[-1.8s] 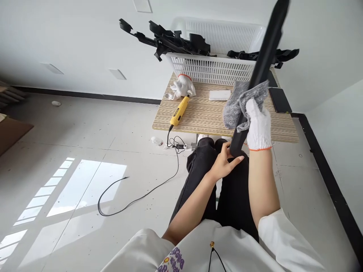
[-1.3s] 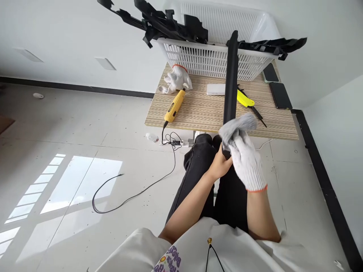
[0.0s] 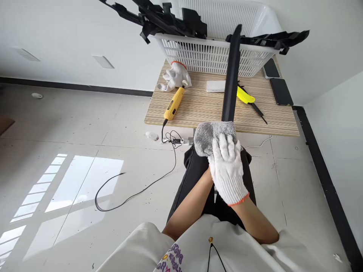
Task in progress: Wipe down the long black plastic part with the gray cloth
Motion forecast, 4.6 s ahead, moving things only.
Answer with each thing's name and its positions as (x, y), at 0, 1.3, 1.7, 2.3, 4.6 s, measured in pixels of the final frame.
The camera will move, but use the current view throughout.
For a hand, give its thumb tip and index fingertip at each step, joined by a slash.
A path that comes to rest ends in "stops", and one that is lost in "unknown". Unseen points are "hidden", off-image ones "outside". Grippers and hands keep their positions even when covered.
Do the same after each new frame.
long black plastic part: (231, 87) hidden (220, 84) (224, 82) hidden
gray cloth: (213, 137) hidden (216, 129) (218, 112) (217, 142)

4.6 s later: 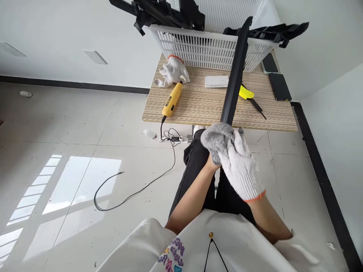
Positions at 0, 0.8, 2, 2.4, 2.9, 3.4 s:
long black plastic part: hidden (231, 87) (236, 91) (233, 93) (242, 99) (233, 88)
gray cloth: (217, 138) (236, 133) (352, 65) (247, 109) stops
black caliper: (255, 104) (255, 104) (255, 104) (255, 104) (255, 104) (273, 91)
right hand: (224, 150)/(226, 137) (228, 142)/(226, 140) (265, 106)/(274, 94) (254, 101)/(254, 84) (255, 108)/(266, 101) (266, 103)/(266, 105)

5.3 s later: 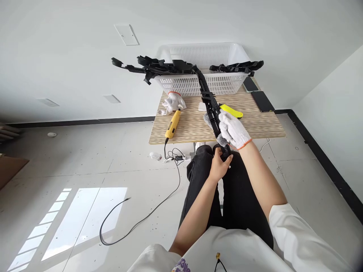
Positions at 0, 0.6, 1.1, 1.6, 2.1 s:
long black plastic part: (211, 110) (212, 111) (212, 109) (212, 110) (230, 99)
black caliper: (218, 112) (232, 141) (232, 153) (237, 134) hidden
left hand: (232, 155)/(226, 153) (233, 156)/(226, 153) (233, 157)/(226, 152) (233, 156)/(225, 153) (236, 161)/(233, 156)
right hand: (217, 111)/(220, 118) (234, 154)/(237, 140) (229, 155)/(232, 149) (238, 150)/(238, 140) (231, 100)/(234, 97)

